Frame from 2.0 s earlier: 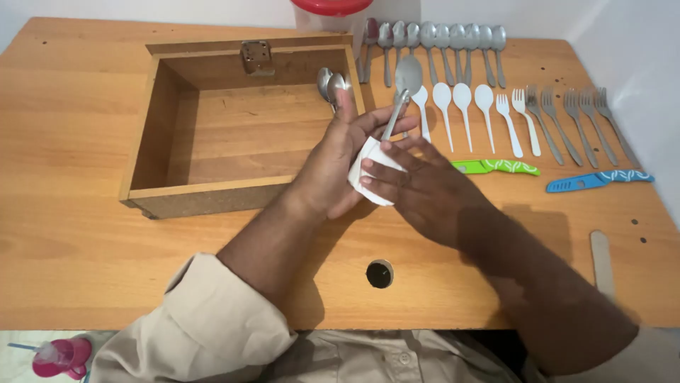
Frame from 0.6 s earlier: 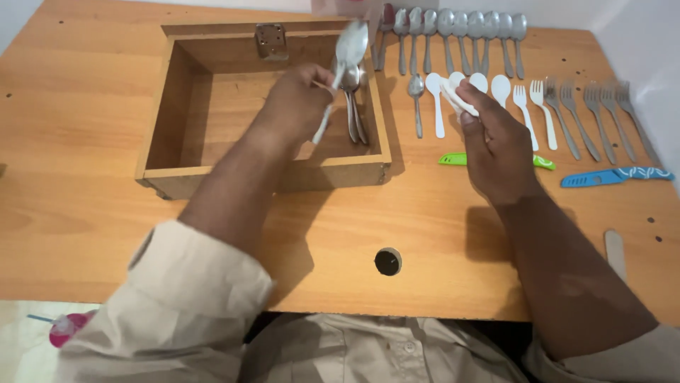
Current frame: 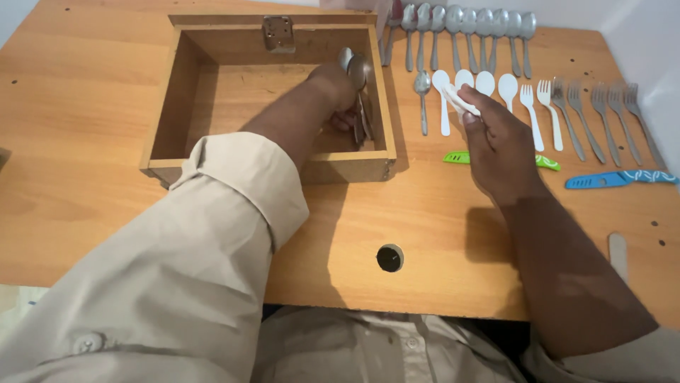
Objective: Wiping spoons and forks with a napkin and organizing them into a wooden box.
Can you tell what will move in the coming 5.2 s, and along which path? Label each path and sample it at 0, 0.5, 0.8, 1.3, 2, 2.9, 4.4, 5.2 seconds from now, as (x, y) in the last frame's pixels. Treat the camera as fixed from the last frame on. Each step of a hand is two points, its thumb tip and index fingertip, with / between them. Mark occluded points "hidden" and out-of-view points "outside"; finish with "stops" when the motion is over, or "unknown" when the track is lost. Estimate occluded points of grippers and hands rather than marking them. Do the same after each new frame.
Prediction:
metal spoon: (358, 98) (360, 95) (359, 94) (343, 86) stops
metal spoon: (527, 41) (527, 41) (527, 41) (527, 41) (527, 41) (527, 41) (423, 53) (371, 75)
white paper napkin: (460, 100) (455, 103) (452, 105) (445, 107) (441, 144) (447, 126) (420, 133) (440, 127)
left hand: (352, 97)/(353, 109) (351, 100)/(350, 108) (354, 101)/(349, 109) (361, 67)/(358, 67) (404, 151)/(413, 137) (412, 137)/(422, 123) (410, 124)/(406, 123) (371, 94)/(391, 102)
right hand: (470, 119)/(463, 96) (466, 124)/(458, 96) (462, 125)/(454, 97) (461, 125)/(453, 103) (509, 91)/(510, 86) (540, 58)/(543, 56) (434, 123)/(433, 120) (438, 130)/(453, 85)

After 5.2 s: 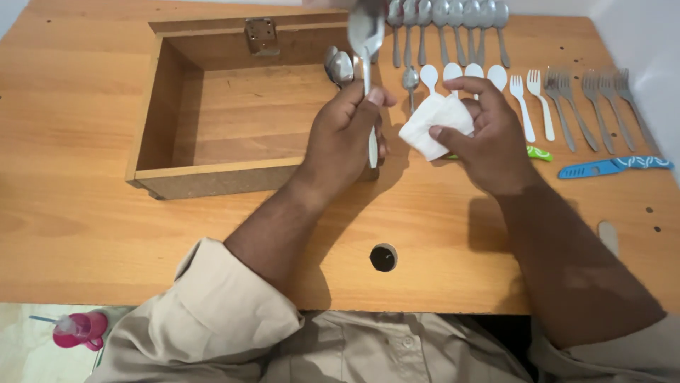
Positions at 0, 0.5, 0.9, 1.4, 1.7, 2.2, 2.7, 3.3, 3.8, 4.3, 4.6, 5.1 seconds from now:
metal spoon: (368, 77) (387, 86) (390, 96) (402, 120) (402, 123) (403, 124) (399, 128) (395, 131) stops
white paper napkin: (436, 126) (433, 122) (454, 104) (425, 96) (425, 100) (425, 111) stops
left hand: (368, 96)/(388, 103) (387, 115)/(395, 93) (385, 120)/(397, 93) (402, 136)/(422, 115) (403, 137)/(424, 121) (396, 138)/(415, 113) (395, 135)/(416, 107) (395, 137)/(417, 111) stops
right hand: (434, 128)/(448, 83) (442, 122)/(441, 109) (455, 108)/(458, 93) (426, 132)/(416, 104) (431, 134)/(419, 110) (420, 139)/(414, 125) (413, 140)/(408, 126) stops

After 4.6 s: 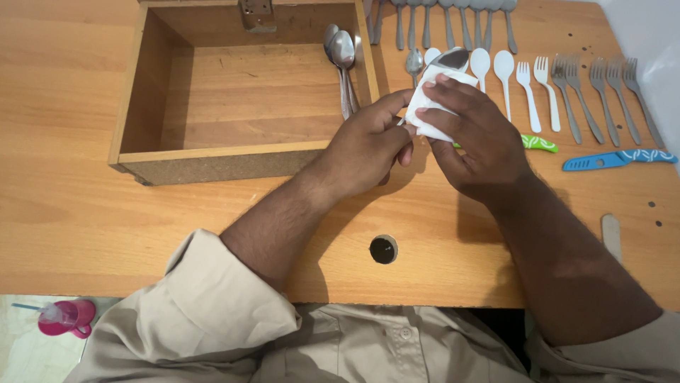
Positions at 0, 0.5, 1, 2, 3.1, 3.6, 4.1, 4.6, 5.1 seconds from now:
metal spoon: (404, 119) (403, 120) (403, 119) (404, 118) (405, 117) (405, 116) (406, 115) (406, 78) (400, 71)
white paper napkin: (435, 101) (435, 101) (435, 101) (432, 94) (434, 91) (434, 90) (431, 89) (386, 135) (391, 123)
left hand: (403, 128)/(428, 98) (405, 129)/(428, 98) (405, 130)/(428, 99) (402, 129)/(428, 99) (405, 129)/(427, 91) (403, 128)/(430, 104) (401, 128)/(426, 107) (355, 63)/(418, 65) (321, 59)/(417, 53)
right hand: (426, 125)/(419, 115) (426, 126)/(418, 116) (426, 124)/(417, 115) (432, 128)/(423, 105) (432, 126)/(424, 99) (437, 119)/(423, 98) (436, 126)/(418, 94) (396, 166)/(368, 151) (401, 158)/(373, 133)

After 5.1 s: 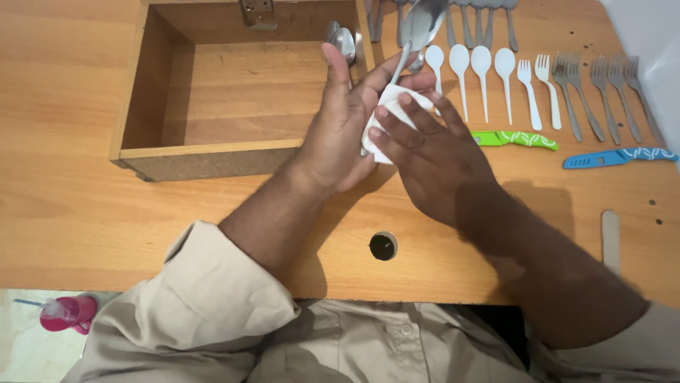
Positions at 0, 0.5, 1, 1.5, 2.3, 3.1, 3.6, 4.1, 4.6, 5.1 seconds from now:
metal spoon: (399, 69) (408, 94) (411, 110) (416, 98) (417, 109) (413, 115) (420, 107) (418, 108) (426, 110) (420, 122)
white paper napkin: (391, 121) (424, 87) (435, 82) (473, 61) (439, 78) (435, 93) (443, 86) (442, 91) (452, 91) (442, 100)
left hand: (321, 58)/(416, 52) (424, 132)/(434, 86) (408, 121)/(423, 120) (401, 103)/(428, 103) (413, 115)/(430, 102) (410, 123)/(425, 121) (409, 117)/(429, 106) (408, 124)/(430, 104) (416, 127)/(433, 112) (414, 131)/(427, 124)
right hand: (401, 156)/(373, 131) (423, 131)/(409, 97) (439, 115)/(422, 89) (483, 85)/(479, 54) (431, 108)/(420, 85) (435, 118)/(423, 94) (441, 111)/(438, 74) (430, 115)/(431, 81) (444, 108)/(443, 78) (431, 118)/(429, 97)

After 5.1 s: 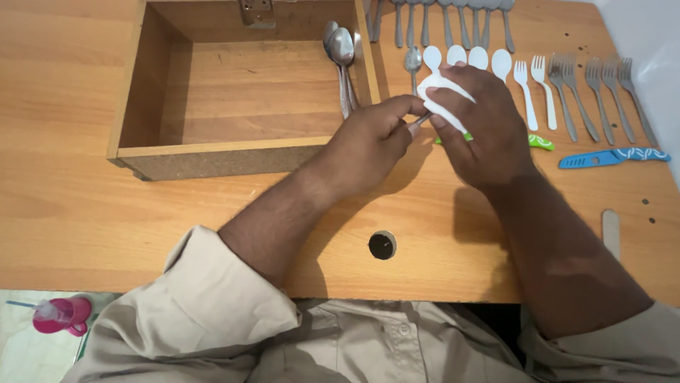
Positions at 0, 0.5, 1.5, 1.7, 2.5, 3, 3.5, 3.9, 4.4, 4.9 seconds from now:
metal spoon: (421, 120) (423, 98) (418, 104) (413, 107) (422, 109) (419, 112) (423, 116) (417, 104) (417, 100) (420, 94)
white paper napkin: (443, 99) (452, 81) (443, 87) (431, 94) (447, 87) (441, 92) (448, 95) (445, 92) (445, 90) (453, 86)
left hand: (414, 130)/(428, 123) (410, 111)/(430, 98) (411, 117)/(425, 95) (410, 114)/(426, 102) (411, 124)/(427, 103) (410, 123)/(424, 102) (410, 131)/(428, 111) (408, 116)/(425, 96) (404, 109)/(420, 93) (404, 109)/(423, 91)
right hand: (431, 116)/(430, 95) (448, 101)/(451, 67) (442, 110)/(438, 75) (429, 120)/(423, 90) (438, 110)/(440, 71) (431, 117)/(433, 79) (430, 116)/(436, 77) (436, 111)/(434, 78) (447, 110)/(442, 76) (461, 103)/(453, 63)

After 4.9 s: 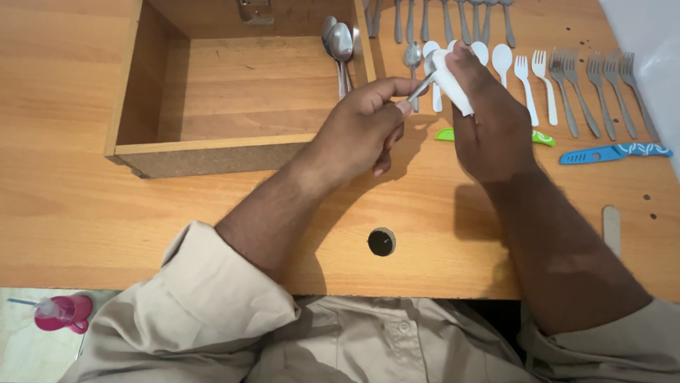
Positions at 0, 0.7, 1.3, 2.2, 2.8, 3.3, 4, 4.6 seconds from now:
metal spoon: (419, 90) (412, 115) (405, 87) (408, 113) (412, 110) (420, 95) (339, 64) (341, 62)
white paper napkin: (452, 82) (437, 95) (386, 127) (433, 90) (436, 88) (476, 67) (462, 79) (459, 82)
left hand: (402, 105)/(422, 88) (401, 131)/(426, 109) (354, 49)/(425, 79) (401, 141)/(431, 88) (417, 123)/(433, 104) (400, 117)/(422, 89) (334, 69)/(340, 76) (340, 73)/(342, 74)
right hand: (459, 99)/(451, 58) (436, 117)/(431, 84) (396, 147)/(370, 122) (435, 117)/(427, 75) (446, 113)/(436, 72) (483, 80)/(474, 57) (467, 91)/(461, 64) (463, 92)/(459, 67)

